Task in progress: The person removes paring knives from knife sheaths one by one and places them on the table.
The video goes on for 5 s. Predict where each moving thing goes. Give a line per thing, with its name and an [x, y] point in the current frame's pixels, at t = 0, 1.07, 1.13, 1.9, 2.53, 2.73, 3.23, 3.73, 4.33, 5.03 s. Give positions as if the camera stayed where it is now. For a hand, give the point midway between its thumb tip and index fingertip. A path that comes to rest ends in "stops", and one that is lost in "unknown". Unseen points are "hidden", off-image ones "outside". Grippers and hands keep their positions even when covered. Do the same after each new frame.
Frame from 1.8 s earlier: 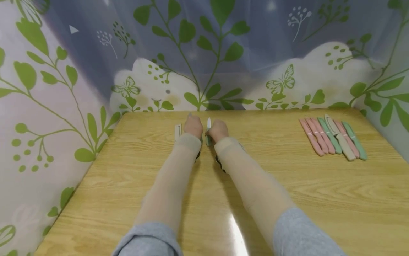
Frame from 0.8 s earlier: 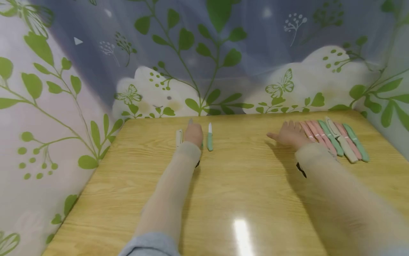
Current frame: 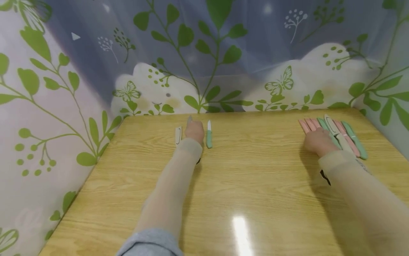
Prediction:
pink paring knife: [308, 133] [301, 131] [300, 131] [249, 142] [241, 149] stops
pink knife sheath: [304, 126] [292, 123] [291, 123] [236, 137] [231, 147] stops
left hand: [199, 130] [199, 121] [200, 120] [230, 135] [232, 143] [231, 145] [230, 149] stops

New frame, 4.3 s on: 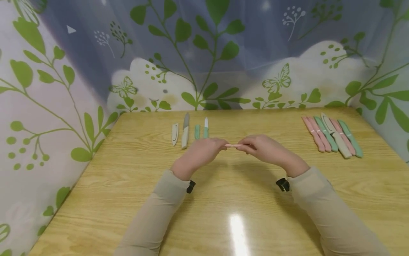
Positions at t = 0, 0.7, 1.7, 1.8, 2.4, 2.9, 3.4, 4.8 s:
pink paring knife: [237, 146] [239, 145] [240, 146] [240, 146] [241, 145] [242, 145] [242, 144] [246, 144]
right hand: [236, 147] [238, 147] [239, 147] [239, 148] [240, 148] [241, 147] [241, 147] [245, 145]

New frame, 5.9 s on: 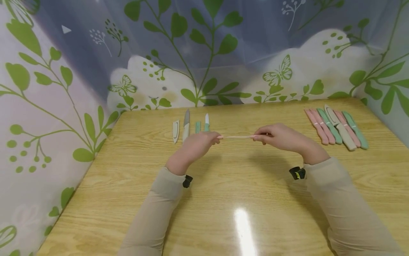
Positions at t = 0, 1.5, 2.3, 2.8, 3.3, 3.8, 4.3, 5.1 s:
pink paring knife: [253, 137] [254, 117] [232, 120] [232, 120] [231, 121] [231, 123] stops
pink knife sheath: [220, 137] [217, 123] [217, 129] stops
left hand: [220, 139] [216, 129] [215, 123] [215, 125] [214, 124] [214, 127] [214, 123] [214, 123]
right hand: [251, 139] [248, 120] [228, 129] [228, 132] [227, 133] [227, 131] [260, 119] [295, 122]

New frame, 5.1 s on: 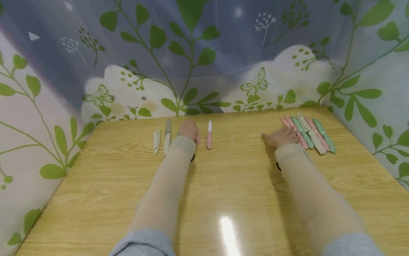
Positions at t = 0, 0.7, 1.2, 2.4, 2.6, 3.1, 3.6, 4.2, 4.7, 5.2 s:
pink paring knife: [289, 129] [283, 129] [280, 129] [228, 148] [226, 149] [225, 152] stops
pink knife sheath: [284, 122] [281, 123] [275, 122] [218, 147] [218, 149] [218, 151] stops
left hand: [196, 131] [196, 133] [196, 132] [217, 141] [220, 146] [222, 149] [220, 157] stops
right hand: [272, 129] [280, 131] [273, 134] [226, 148] [225, 149] [224, 151] stops

